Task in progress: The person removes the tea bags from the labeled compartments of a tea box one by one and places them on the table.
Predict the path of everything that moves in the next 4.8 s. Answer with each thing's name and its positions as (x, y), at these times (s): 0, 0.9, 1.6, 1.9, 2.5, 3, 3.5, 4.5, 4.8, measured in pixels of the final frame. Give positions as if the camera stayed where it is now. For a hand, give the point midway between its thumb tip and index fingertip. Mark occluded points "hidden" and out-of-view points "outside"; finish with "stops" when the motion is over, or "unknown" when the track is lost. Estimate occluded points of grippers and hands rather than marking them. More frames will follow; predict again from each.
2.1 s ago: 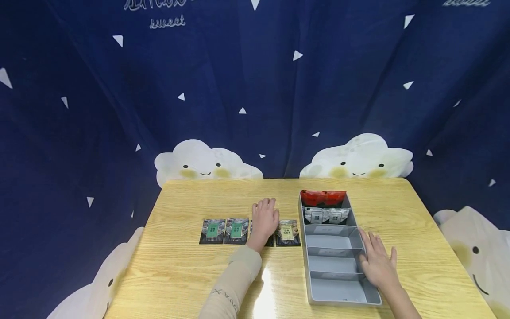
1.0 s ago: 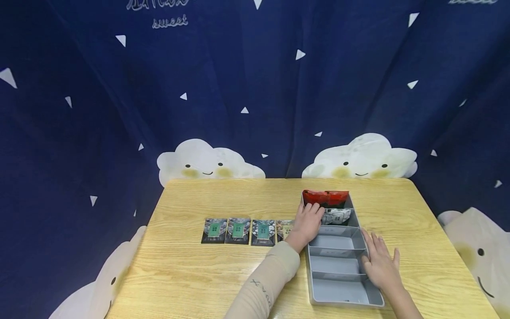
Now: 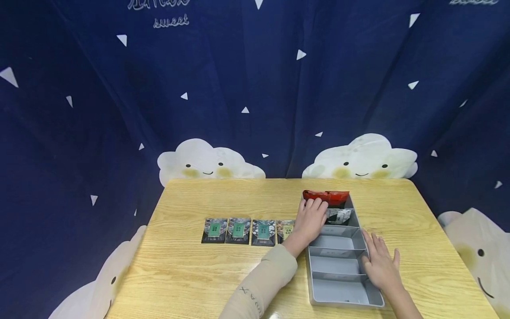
white and black tea bag: (328, 215) (294, 220) (295, 254) (294, 261) (294, 263) (286, 259) stops
left hand: (328, 210) (292, 213) (294, 241) (296, 247) (296, 250) (299, 242) (321, 214) (338, 214) (340, 215)

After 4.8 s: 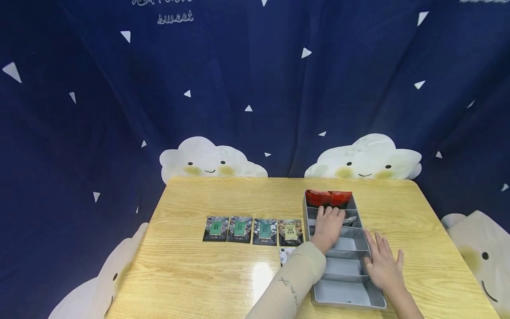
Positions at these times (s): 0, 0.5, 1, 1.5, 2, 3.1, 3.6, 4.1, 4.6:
white and black tea bag: (347, 219) (347, 218) (339, 215) (304, 221) (273, 240) (266, 263) (266, 263) (263, 258) (263, 258)
left hand: (342, 216) (343, 215) (334, 211) (300, 214) (271, 232) (265, 248) (264, 247) (264, 243) (289, 210)

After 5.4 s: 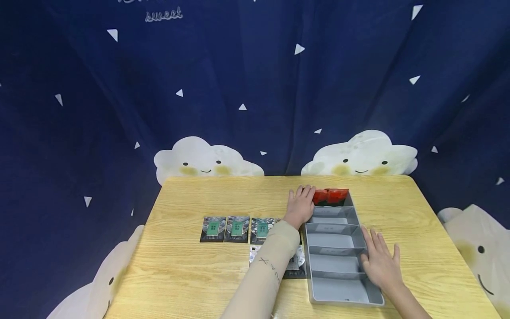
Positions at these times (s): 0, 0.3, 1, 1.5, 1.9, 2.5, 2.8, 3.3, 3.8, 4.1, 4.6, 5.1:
red and black tea bag: (318, 197) (319, 197) (319, 201) (321, 200) (317, 198) (278, 213) (253, 225) (236, 250) (236, 260) stops
left hand: (316, 194) (317, 195) (316, 198) (318, 201) (315, 198) (277, 209) (252, 219) (237, 237) (238, 243) (238, 246) (238, 245) (252, 231)

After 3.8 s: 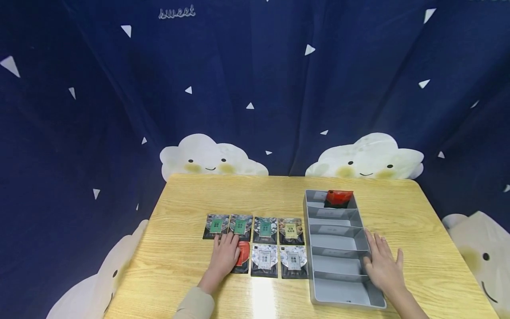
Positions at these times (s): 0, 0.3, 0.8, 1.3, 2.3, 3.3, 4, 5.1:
red and black tea bag: (339, 198) (339, 198) (339, 198) (339, 198) (339, 198) (342, 199) (338, 205) (315, 199)
left hand: (240, 242) (241, 244) (241, 243) (255, 230) (323, 194) (337, 197) (334, 204) (307, 196)

